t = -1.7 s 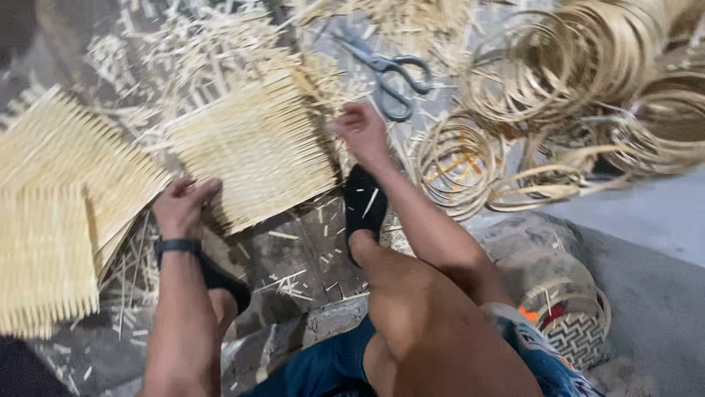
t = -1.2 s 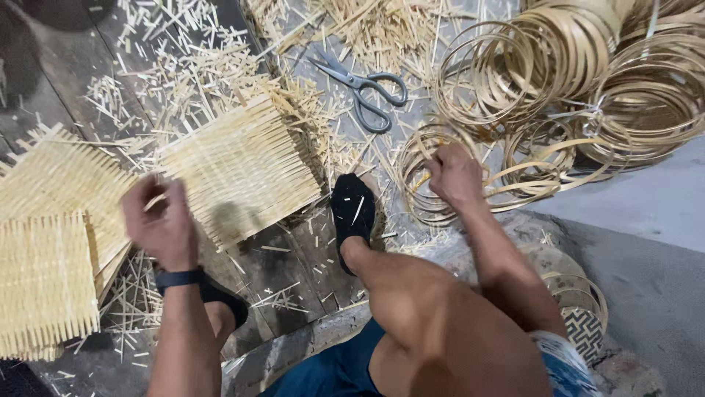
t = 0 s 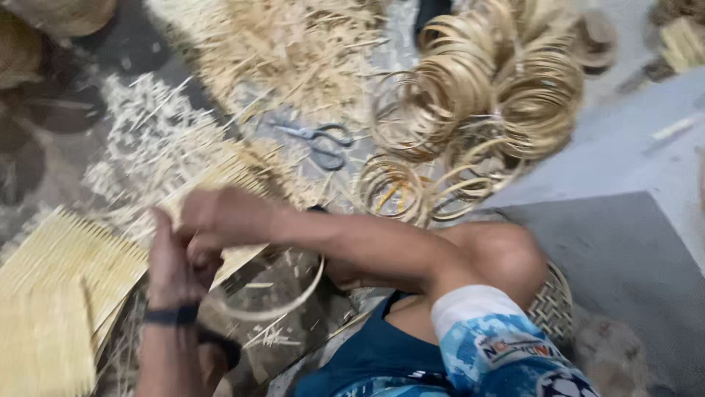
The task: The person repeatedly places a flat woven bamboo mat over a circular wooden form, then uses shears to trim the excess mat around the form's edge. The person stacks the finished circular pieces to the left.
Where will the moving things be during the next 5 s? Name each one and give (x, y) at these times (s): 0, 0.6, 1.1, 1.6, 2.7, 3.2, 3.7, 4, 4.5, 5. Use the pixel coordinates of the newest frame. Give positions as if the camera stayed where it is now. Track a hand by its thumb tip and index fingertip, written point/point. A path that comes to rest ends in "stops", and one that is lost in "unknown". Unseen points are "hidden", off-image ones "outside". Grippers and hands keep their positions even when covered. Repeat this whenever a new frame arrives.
woven bamboo mat: (226, 187) (226, 187) (226, 187) (226, 187) (226, 187) (226, 187) (226, 187) (226, 210) (222, 213) (257, 193)
thin bamboo hoop: (262, 259) (220, 216) (201, 202) (225, 214) (228, 214) (225, 211) (228, 210) (234, 208) (226, 215) (227, 204)
left hand: (148, 209)/(185, 242) (142, 193)/(146, 221) (143, 216)/(139, 217) (192, 238)/(183, 237) (192, 237)/(186, 237) (196, 181)/(194, 176) (195, 184)/(196, 181) (196, 184)/(199, 183) (204, 188)/(196, 187) (248, 230)/(247, 213)
right hand: (193, 245)/(185, 232) (239, 150)/(252, 175) (247, 176)/(246, 168) (255, 190)/(257, 183) (260, 189)/(261, 182) (231, 265)/(201, 233) (227, 250)/(200, 234) (217, 207)/(212, 196) (217, 153)/(216, 164) (340, 143)/(344, 139)

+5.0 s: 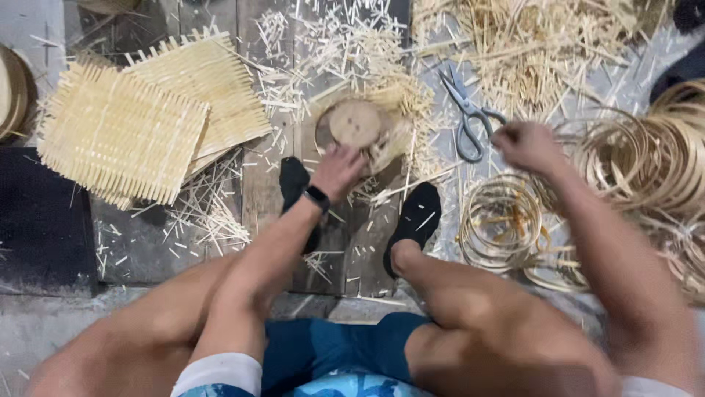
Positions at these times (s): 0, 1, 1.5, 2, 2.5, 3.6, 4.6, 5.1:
large metal shears: (469, 112) (458, 166) (417, 133) (408, 127) (414, 127) (408, 119) (423, 110) (488, 105)
woven bamboo mat: (388, 141) (392, 132) (391, 152) (388, 161) (356, 146) (320, 131) (351, 104) (354, 109)
thin bamboo hoop: (355, 135) (357, 145) (357, 149) (360, 150) (359, 153) (361, 154) (365, 154) (367, 163)
round wooden form: (355, 126) (358, 142) (359, 147) (362, 150) (360, 153) (362, 153) (367, 156) (366, 166)
left hand: (358, 169)/(367, 154) (381, 163)/(381, 130) (376, 171)/(360, 120) (366, 179)/(376, 128) (376, 176)/(378, 131) (375, 181)/(380, 133) (373, 190)/(380, 135) (361, 133)/(350, 116)
right hand: (494, 139)/(498, 137) (446, 173)/(465, 178) (424, 152)/(446, 136) (429, 145)/(445, 134) (431, 139)/(444, 134) (422, 146)/(442, 127) (432, 137)/(445, 127) (461, 157)/(513, 131)

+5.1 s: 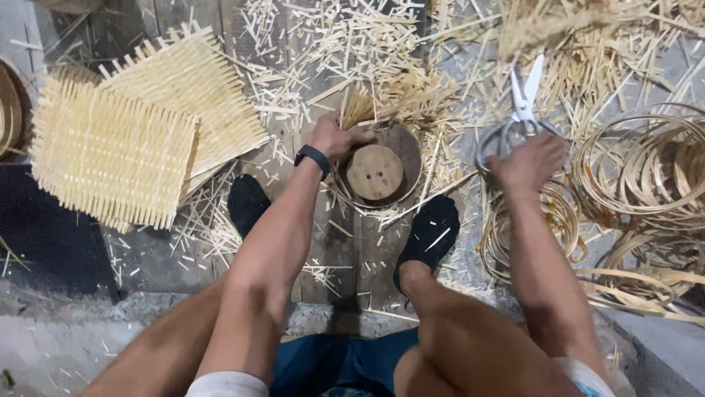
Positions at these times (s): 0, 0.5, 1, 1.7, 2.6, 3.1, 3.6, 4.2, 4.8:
large metal shears: (523, 119) (500, 113) (500, 113) (505, 128) (447, 141) (434, 130) (439, 127) (436, 127) (525, 107)
woven bamboo mat: (361, 112) (379, 113) (390, 111) (383, 112) (380, 110) (371, 118) (368, 123) hidden hidden
left hand: (371, 133)/(360, 111) (376, 141)/(369, 117) (386, 133)/(379, 111) (397, 186)/(380, 132) (384, 188)/(380, 130) (396, 187)/(382, 128) (385, 194)/(391, 134) (384, 193)/(392, 133) (360, 131)/(346, 122)
right hand: (488, 156)/(554, 129) (458, 71)/(472, 65) (415, 142)/(420, 136) (482, 154)/(503, 157) (458, 150)/(479, 140) (451, 142)/(472, 125) (462, 139)/(479, 128) (444, 145)/(470, 124) (506, 130)/(533, 116)

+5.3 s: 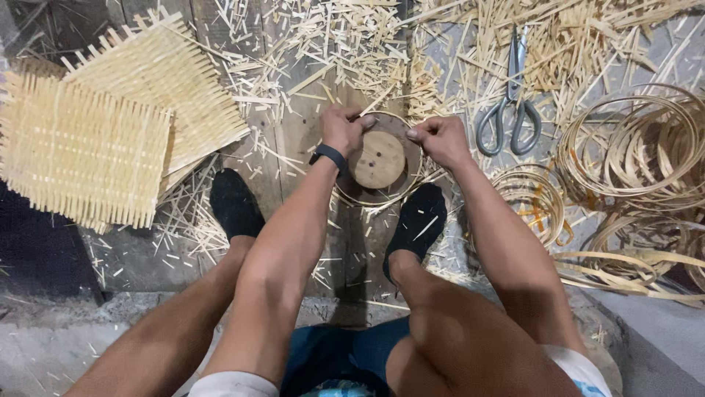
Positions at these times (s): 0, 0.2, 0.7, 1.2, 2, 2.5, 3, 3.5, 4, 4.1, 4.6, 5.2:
woven bamboo mat: hidden hidden hidden hidden (325, 138) (313, 130) outside outside stops
thin bamboo hoop: (377, 159) (374, 158) (371, 160) (357, 142) (325, 138) (313, 130) outside outside stops
round wooden form: (377, 160) (374, 158) (375, 155) (362, 138) (453, 143) (469, 163) (497, 187) (400, 143) (372, 142) (374, 144) (354, 132) hidden
woven bamboo mat: (86, 150) (86, 150) (86, 150) (86, 150) (86, 150) (86, 150) (86, 150) (86, 150) (86, 150) (86, 150) (77, 144) (353, 150)
left hand: (370, 119)/(360, 109) (339, 120)/(326, 108) (336, 156)/(329, 154) (346, 169)/(347, 172) (277, 112)/(292, 135) (348, 179)/(352, 155) outside (242, 99)/(213, 45) (213, 145)/(193, 112) (220, 157)/(171, 100) (131, 182)/(117, 162) (343, 207)/(353, 180)
right hand: (410, 132)/(414, 134) (411, 153)/(417, 153) (417, 162)/(417, 162) (393, 166)/(395, 171) (477, 164)/(464, 125) (496, 177)/(486, 147) (519, 197)/(521, 169) (430, 144)/(418, 132) (416, 154)/(404, 159) (412, 154)/(406, 164) (394, 161)/(383, 171) (395, 144)/(400, 128)

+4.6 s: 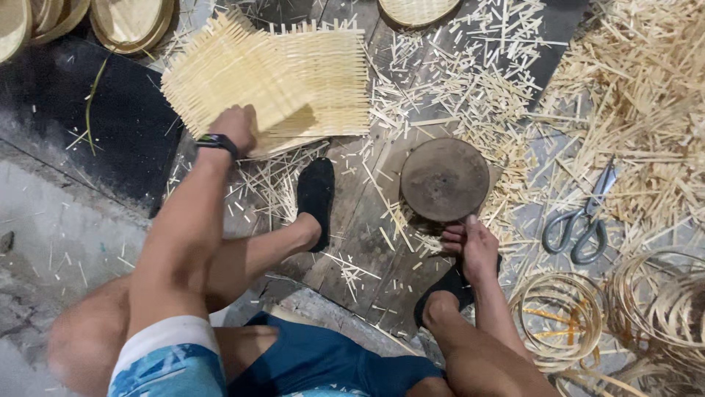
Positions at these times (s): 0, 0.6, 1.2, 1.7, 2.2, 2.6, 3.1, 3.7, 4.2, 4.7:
woven bamboo mat: (237, 86) (455, 193) (447, 186) (450, 186) (454, 187) stops
thin bamboo hoop: hidden hidden hidden hidden hidden (559, 331) (606, 258) (552, 232) (562, 251) (492, 237)
left hand: (251, 134)/(248, 114) (414, 236)/(437, 217) (398, 182)/(390, 170) (400, 180)/(391, 166) (385, 176)/(374, 160) (368, 153)/(357, 141) (520, 174)/(524, 175) (501, 162)/(473, 189) (532, 329)/(494, 303) (484, 166)/(458, 193)
right hand: (471, 219)/(454, 223) (482, 204)/(491, 194) (477, 207)/(487, 201) (478, 210)/(492, 207) (537, 242)/(551, 239) (518, 319)/(533, 323) outside/(687, 321) (656, 261)/(613, 290) (683, 232)/(627, 231) (588, 210)/(576, 240)

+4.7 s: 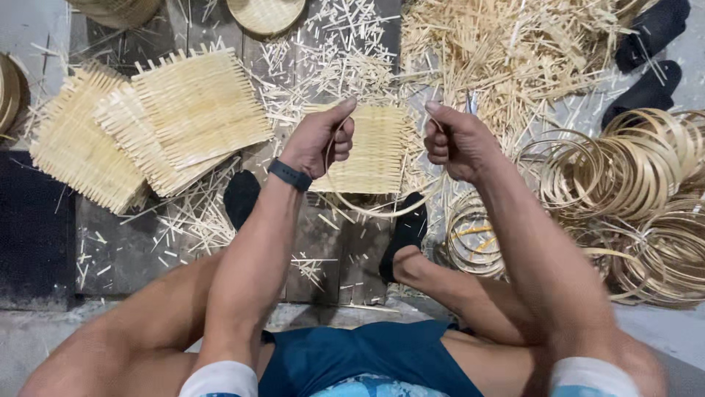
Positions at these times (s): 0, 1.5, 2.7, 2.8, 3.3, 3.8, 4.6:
thin bamboo hoop: (380, 154) (348, 147) (347, 154) (347, 152) (359, 146) (352, 150) (347, 134)
left hand: (350, 102)/(341, 132) (311, 147)/(305, 141) (308, 153)/(303, 149) (309, 153)/(303, 149) (351, 107)/(350, 104) (347, 110)/(347, 114) (348, 156)/(347, 152)
right hand: (429, 101)/(434, 128) (388, 145)/(392, 141) (388, 147)/(389, 145) (384, 146)/(386, 145) (329, 185)/(326, 149) (361, 109)/(358, 108) (494, 156)/(497, 156)

